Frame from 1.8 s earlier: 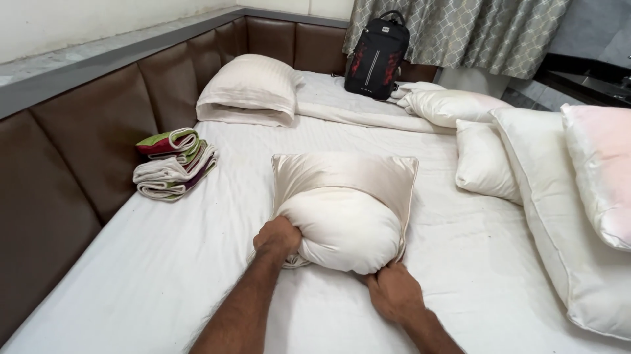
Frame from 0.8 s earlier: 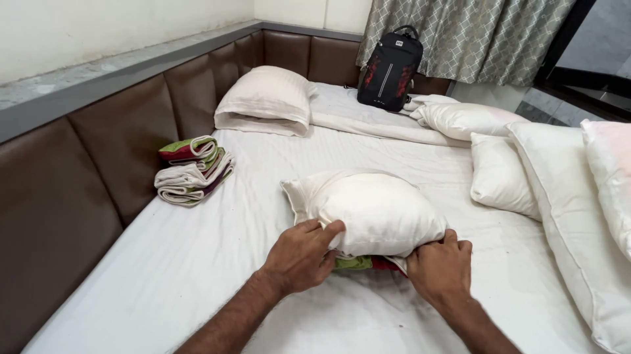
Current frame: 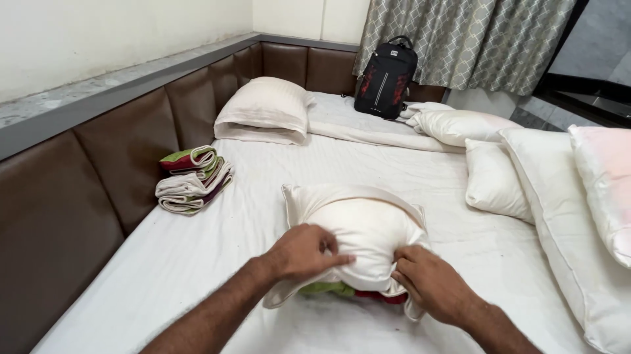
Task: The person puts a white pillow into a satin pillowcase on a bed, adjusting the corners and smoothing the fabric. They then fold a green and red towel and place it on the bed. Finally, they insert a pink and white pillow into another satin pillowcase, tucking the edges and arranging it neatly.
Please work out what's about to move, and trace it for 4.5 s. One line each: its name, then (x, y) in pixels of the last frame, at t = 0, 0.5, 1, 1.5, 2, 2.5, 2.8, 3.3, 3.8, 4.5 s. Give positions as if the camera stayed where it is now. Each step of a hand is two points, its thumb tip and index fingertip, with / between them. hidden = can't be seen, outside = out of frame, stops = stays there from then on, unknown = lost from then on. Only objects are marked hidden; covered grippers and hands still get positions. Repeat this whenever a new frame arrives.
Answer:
white pillow insert: (365, 236) (380, 214) (375, 217) (366, 217) (367, 219) (365, 201) (368, 203) (364, 239) (366, 224) hidden
cream satin pillowcase with piping: (350, 202) (352, 249) (355, 251) (367, 260) (369, 262) (362, 240) (368, 246) (359, 277) (364, 266) (355, 268)
left hand: (350, 260)/(330, 257) (330, 195)/(343, 216) (318, 190)/(328, 211) (355, 252)/(334, 251) (356, 254)/(334, 254) (338, 229)/(330, 216) (335, 248)/(360, 217) (342, 257)/(344, 265) (349, 258)/(341, 237) (328, 238)/(321, 237)
right hand: (393, 276)/(391, 269) (417, 270)/(414, 257) (401, 274)/(399, 268) (418, 265)/(419, 263) (407, 247)/(412, 271) (414, 250)/(409, 255) (423, 231)/(415, 239) (419, 285)/(417, 275) (405, 248)/(413, 242) (416, 251)/(417, 257)

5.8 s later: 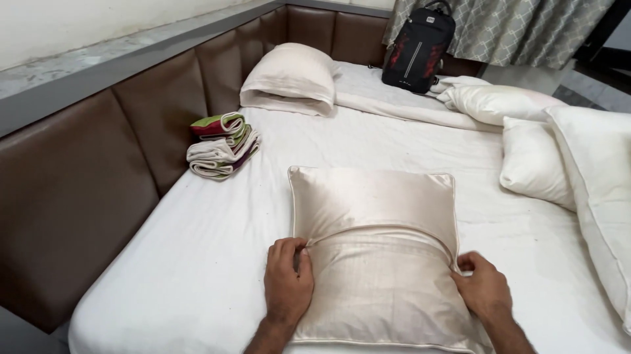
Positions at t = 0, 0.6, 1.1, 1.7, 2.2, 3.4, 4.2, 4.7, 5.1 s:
white pillow insert: hidden (383, 227) (378, 215) (375, 217) hidden hidden hidden hidden hidden
cream satin pillowcase with piping: (377, 252) (376, 249) (374, 236) (373, 232) (356, 165) (288, 68) stops
red, green and cream satin pillowcase: (218, 125) (218, 125) (218, 125) (218, 125) (218, 125) (218, 125) (204, 139) (293, 203) (307, 213)
left hand: (303, 252)/(304, 245) (311, 247)/(306, 245) (300, 220)/(293, 224) (296, 208)/(290, 214) (300, 150)/(287, 145) (244, 104)/(248, 90) (238, 125)/(232, 116) (334, 227)/(337, 208) (356, 253)/(350, 228)
right hand: (451, 268)/(458, 266) (457, 264)/(461, 257) (450, 254)/(450, 264) (456, 248)/(452, 255) (401, 194)/(416, 187) (305, 122)/(305, 123) (248, 140)/(251, 136) (363, 215)/(362, 209) (375, 264)/(376, 251)

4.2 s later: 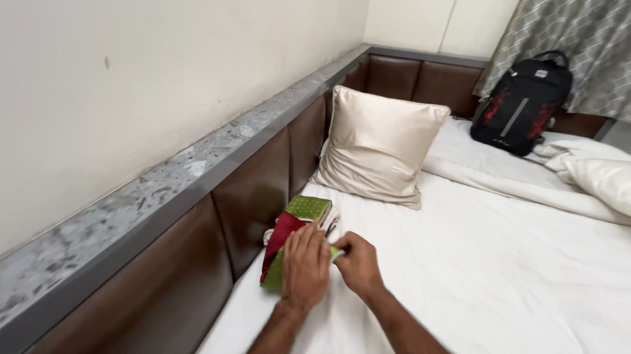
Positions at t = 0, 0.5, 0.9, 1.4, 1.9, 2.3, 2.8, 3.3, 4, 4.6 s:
red, green and cream satin pillowcase: (286, 251) outside outside outside outside outside outside outside outside outside
left hand: (327, 246)/(321, 231) outside outside outside outside outside outside outside (400, 299)/(395, 300) (383, 317)/(379, 308)
right hand: (332, 254)/(336, 248) outside outside outside outside outside outside outside outside outside

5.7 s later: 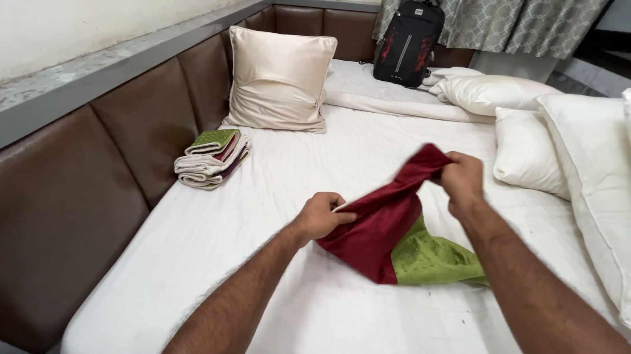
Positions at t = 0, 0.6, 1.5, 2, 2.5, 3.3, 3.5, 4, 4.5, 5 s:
red, green and cream satin pillowcase: (404, 234) (425, 211) (414, 98) (372, 195) (375, 217) (370, 240) (369, 238) (364, 245) (368, 257) (378, 246)
left hand: (352, 218)/(346, 214) (330, 184)/(328, 179) (323, 101)/(321, 95) (303, 245)/(296, 225) (295, 243)/(291, 235) (269, 219)/(277, 210) (265, 227)/(269, 219) (276, 301)/(278, 291) unknown
right hand: (436, 165)/(429, 158) (508, 143)/(524, 150) (499, 116)/(504, 114) (448, 264)/(448, 244) (437, 302)/(442, 287) (391, 346)/(387, 333) (383, 343)/(381, 334) (456, 295)/(452, 280) (440, 257)/(449, 243) (454, 249)/(464, 236)

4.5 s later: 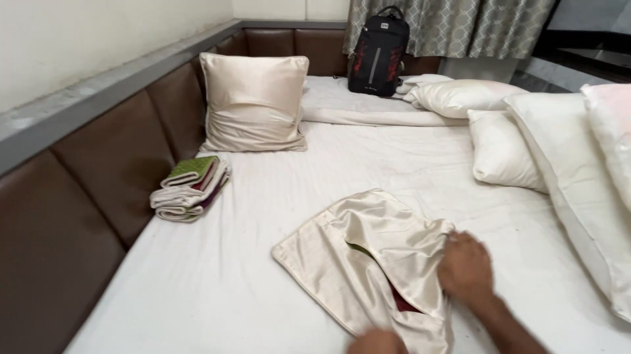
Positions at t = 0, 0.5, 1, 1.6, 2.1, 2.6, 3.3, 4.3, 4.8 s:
red, green and cream satin pillowcase: (375, 267) (382, 258) (379, 231) (360, 212) (363, 219) (363, 229) stops
pink and white pillow: (611, 133) (611, 133) (611, 133) (611, 133) (611, 133) (611, 133) outside (630, 204) (531, 213)
right hand: (446, 259)/(453, 245) (457, 249)/(466, 236) (441, 214)/(431, 200) (375, 194)/(381, 180) (405, 218)/(415, 200) (489, 270)/(488, 270) outside outside outside

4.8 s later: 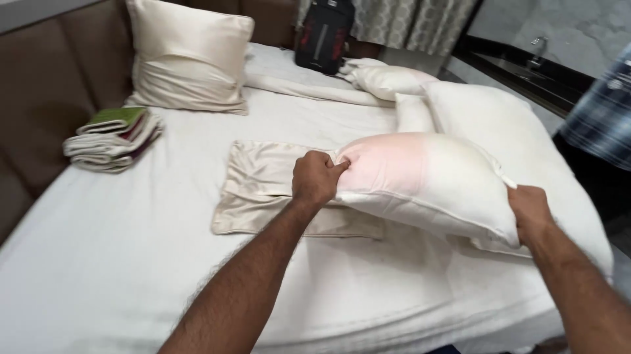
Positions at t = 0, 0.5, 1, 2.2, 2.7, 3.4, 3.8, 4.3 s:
red, green and cream satin pillowcase: (281, 190) (281, 190) (281, 190) (281, 190) (281, 190) (281, 190) (297, 181) (296, 181)
pink and white pillow: (427, 183) (337, 199) (312, 223) (312, 272) (314, 278) (313, 280) (314, 278) (311, 275)
left hand: (350, 164)/(331, 182) (257, 191)/(244, 219) (240, 204)/(215, 217) (242, 203)/(219, 217) (278, 189)/(263, 183) (266, 194)/(258, 187) (267, 199)/(266, 198) (264, 192)/(250, 190)
right hand: (496, 184)/(495, 194) (402, 190)/(403, 211) (377, 232)/(382, 244) (361, 195)/(373, 200) (353, 206)/(364, 201) (341, 207)/(338, 210) (334, 207)/(334, 206) (333, 207)/(334, 201)

